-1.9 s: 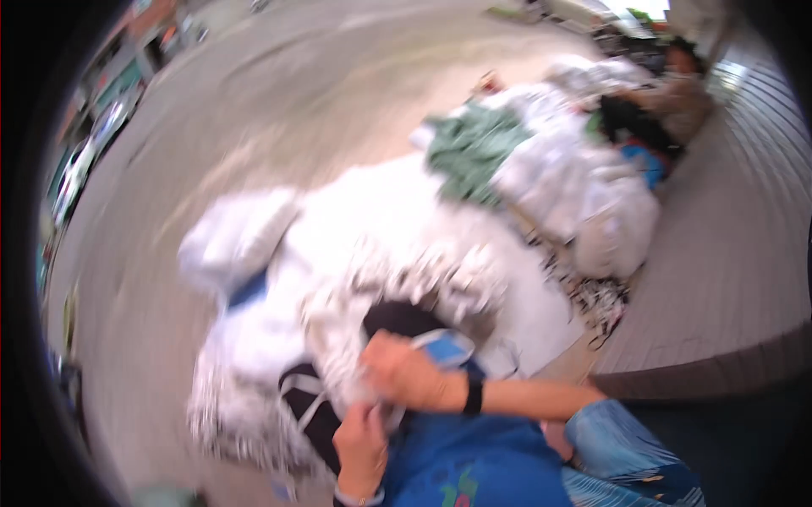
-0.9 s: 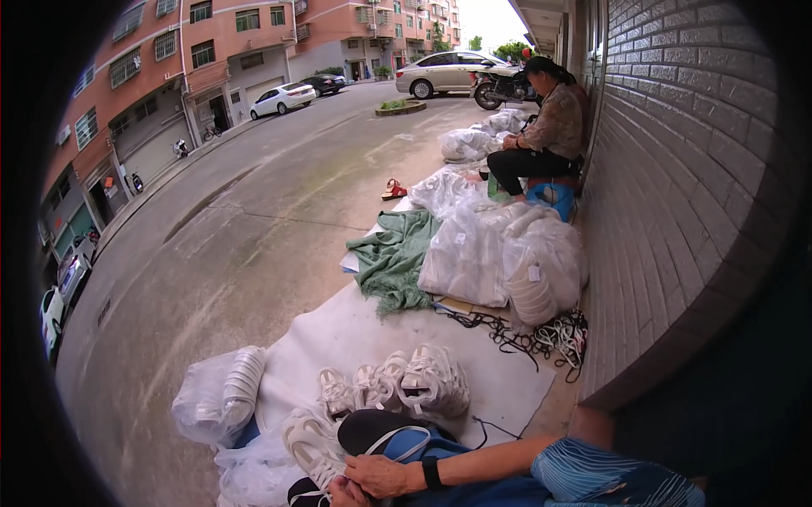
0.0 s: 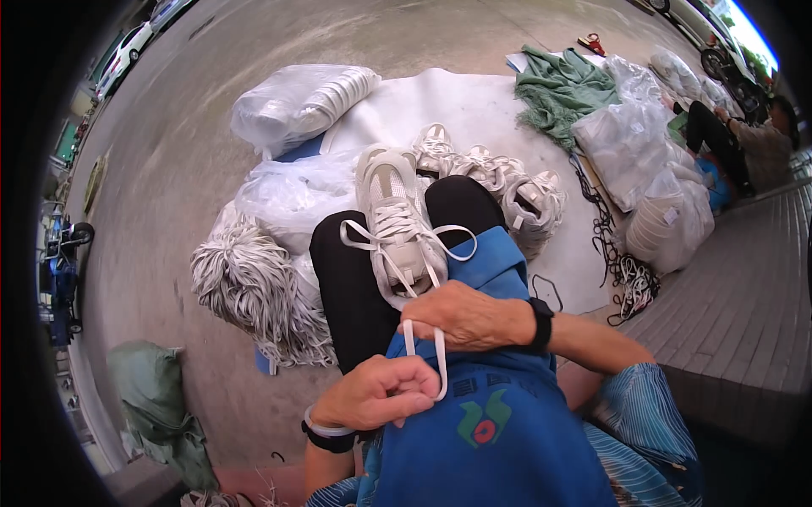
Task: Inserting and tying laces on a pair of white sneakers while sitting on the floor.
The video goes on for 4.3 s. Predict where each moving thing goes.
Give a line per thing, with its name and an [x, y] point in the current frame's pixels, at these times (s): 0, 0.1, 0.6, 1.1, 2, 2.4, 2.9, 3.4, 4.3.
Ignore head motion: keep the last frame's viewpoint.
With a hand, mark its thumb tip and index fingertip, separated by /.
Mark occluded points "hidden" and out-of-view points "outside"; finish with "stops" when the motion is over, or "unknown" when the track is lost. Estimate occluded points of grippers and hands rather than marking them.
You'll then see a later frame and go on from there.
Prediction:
left hand: [429, 402]/[423, 399] [410, 391]/[407, 390] [394, 298]/[412, 312] [420, 368]/[428, 385] [356, 355]/[367, 351] [368, 365]/[374, 364] [302, 359]/[321, 375] [143, 372]/[145, 367] [361, 295]/[355, 272]
right hand: [413, 337]/[417, 329] [419, 355]/[425, 354] [396, 458]/[406, 450] [441, 302]/[437, 296] [427, 231]/[430, 229] [413, 296]/[405, 301] [427, 268]/[420, 268] [472, 226]/[483, 241] [478, 293]/[481, 290]

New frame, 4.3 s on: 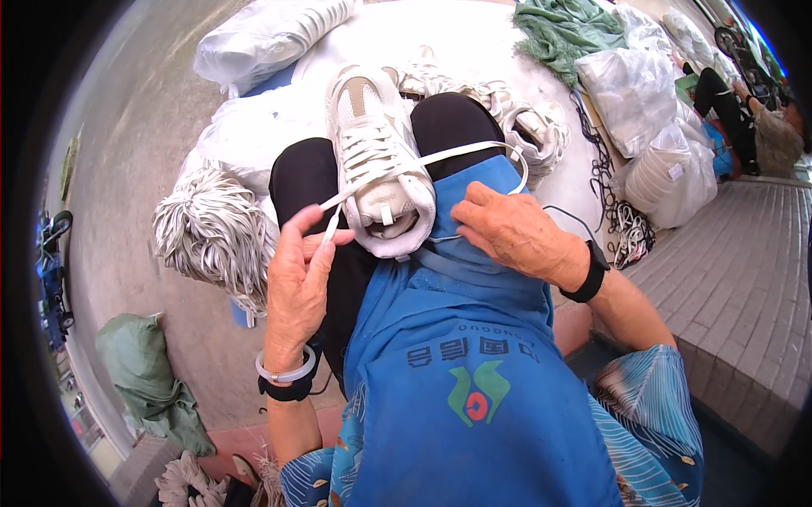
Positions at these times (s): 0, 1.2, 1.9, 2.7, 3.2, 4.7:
left hand: [330, 237]/[323, 208] [332, 184]/[340, 188] [340, 190]/[340, 193] [348, 210]/[338, 181] [347, 204]/[353, 187] [363, 308]/[338, 283]
right hand: [473, 232]/[477, 229] [456, 197]/[457, 190] [419, 168]/[425, 166] [424, 176]/[428, 171] [405, 206]/[424, 179] [408, 285]/[405, 277]

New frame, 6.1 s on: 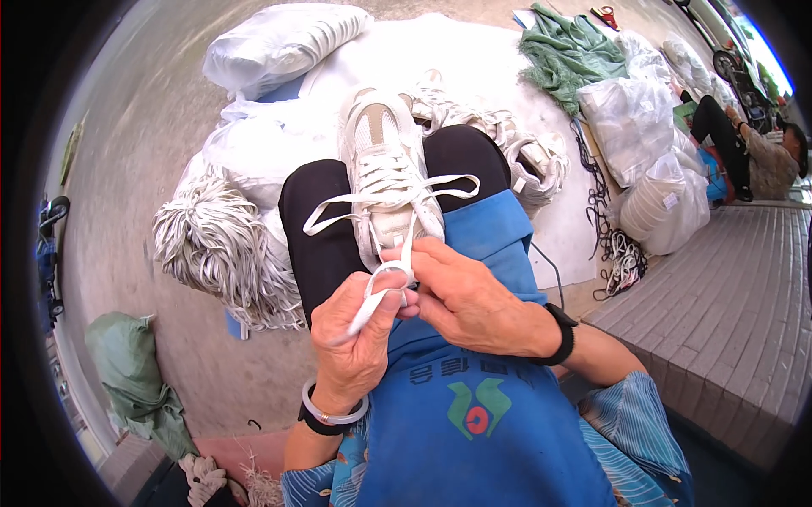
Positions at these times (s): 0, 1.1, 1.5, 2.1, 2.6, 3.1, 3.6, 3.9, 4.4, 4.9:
white laced sneaker upper: [388, 177] [388, 177] [388, 177] [388, 177] [389, 185] [392, 183] [388, 184] [385, 180] [381, 163] [387, 182]
white shoelace: [391, 193] [391, 199] [391, 198] [392, 193] [386, 194] [391, 192] [386, 194] [384, 188] [380, 168] [389, 193]
left hand: [390, 290]/[398, 274] [296, 257]/[308, 258] [339, 253]/[342, 249] [339, 232]/[338, 225] [347, 223]/[345, 222] [350, 234]/[344, 223] [344, 238]/[345, 224] [360, 240]/[368, 224] [373, 209]/[369, 202] [334, 174]/[326, 172]
right hand: [414, 294]/[391, 260] [514, 200]/[498, 213] [467, 240]/[472, 236] [444, 211]/[450, 207] [433, 206]/[447, 206] [435, 222]/[452, 204] [437, 224]/[433, 206] [427, 232]/[426, 216] [400, 209]/[405, 209] [437, 135]/[436, 135]

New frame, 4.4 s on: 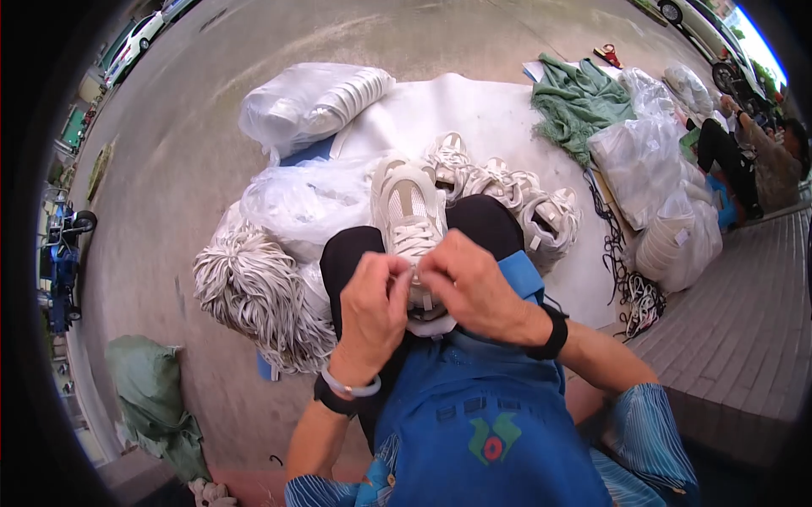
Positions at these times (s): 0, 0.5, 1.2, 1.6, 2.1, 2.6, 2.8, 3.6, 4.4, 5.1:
white laced sneaker upper: [411, 234] [417, 251] [412, 242] [402, 254] [358, 268] [342, 270] [395, 265] [314, 283] [279, 304] [265, 326]
stack of unlaced white sneaker uppers: hidden hidden hidden hidden [421, 251] [414, 246] [436, 211] [406, 233] [399, 227] [403, 221]
white shoelace: [412, 243] [419, 262] [382, 285] [382, 285] [375, 273] [367, 262] [364, 258] hidden [223, 316] [225, 347]
left hand: [405, 273]/[402, 268] [371, 243]/[365, 241] [454, 320]/[451, 309] [430, 334]/[428, 316] [362, 338]/[358, 309] [352, 343]/[342, 314] [412, 353]/[400, 328] [344, 358]/[317, 322] [314, 362]/[297, 340] [307, 371]/[295, 351]
right hand: [428, 275]/[432, 274] [457, 207]/[456, 206] [429, 219]/[444, 196] [443, 200]/[445, 218] [422, 283]/[433, 234] [445, 254]/[448, 210] [436, 265]/[439, 218] [438, 268]/[435, 227] [420, 290]/[417, 264] [427, 287]/[432, 255]

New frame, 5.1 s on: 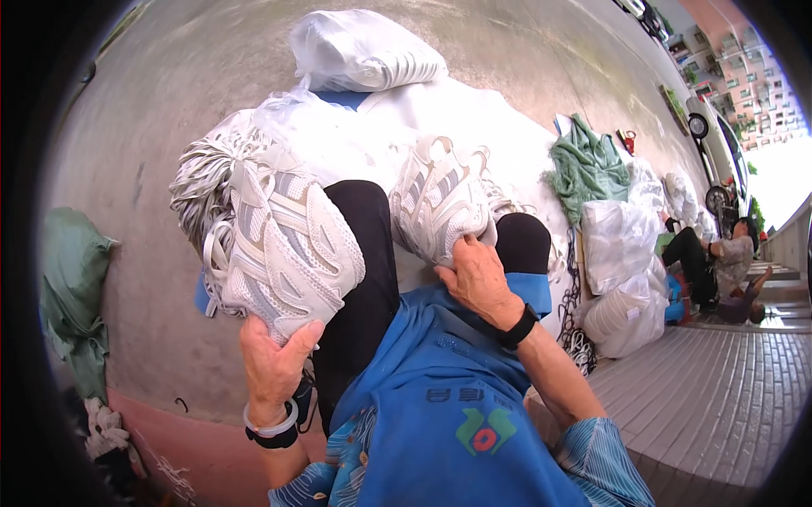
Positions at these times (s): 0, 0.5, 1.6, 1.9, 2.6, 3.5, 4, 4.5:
white laced sneaker upper: [285, 251] [285, 244] [281, 248] [282, 236] [429, 209] [468, 181] [485, 169] [485, 169]
stack of unlaced white sneaker uppers: [441, 203] [455, 209] [441, 199] [476, 201] [582, 194] [457, 216] [453, 212] [452, 225]
white shoelace: [221, 260] hidden hidden hidden [436, 201] hidden hidden [520, 172]
left hand: [315, 322]/[299, 293] [311, 324]/[295, 293] [309, 320]/[295, 294] [312, 317]/[297, 288] [436, 274]/[439, 264] [420, 237]/[395, 194] [452, 241]/[423, 190] [439, 252]/[418, 195]
right hand: [439, 273]/[455, 246] [477, 256]/[483, 238] [442, 257]/[471, 251] [486, 230]/[498, 222] [592, 264]/[593, 231] [452, 312]/[450, 277] [432, 303]/[437, 280] [467, 267]/[486, 252]

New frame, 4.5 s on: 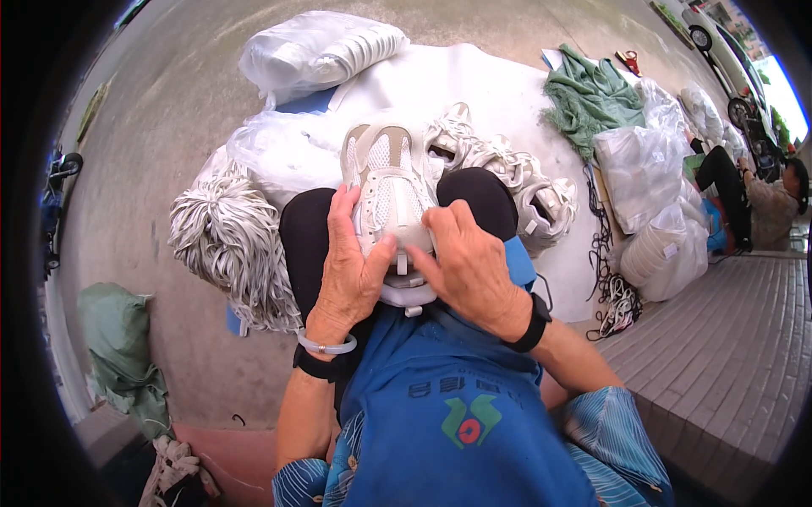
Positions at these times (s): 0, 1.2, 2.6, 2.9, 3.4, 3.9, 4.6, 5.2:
bundle of white shoelaces: [228, 238] [228, 238] [220, 230] [198, 257] [200, 276] [228, 221] [239, 221] [239, 221]
white shoelace: hidden hidden hidden hidden hidden [424, 214] [578, 303] [482, 268]
left hand: [387, 240]/[353, 188] [243, 234]/[244, 231] [204, 213]/[223, 198] [187, 270]/[213, 226] [192, 306]/[204, 262] [180, 215]/[190, 206] [206, 221]/[194, 218] [410, 301]/[432, 269]
right hand: [419, 249]/[433, 229] [479, 248]/[479, 248] [299, 296]/[295, 283] [259, 291]/[265, 275] [255, 289]/[254, 279] [604, 254]/[598, 265] [628, 263]/[631, 269] [375, 335]/[377, 328]

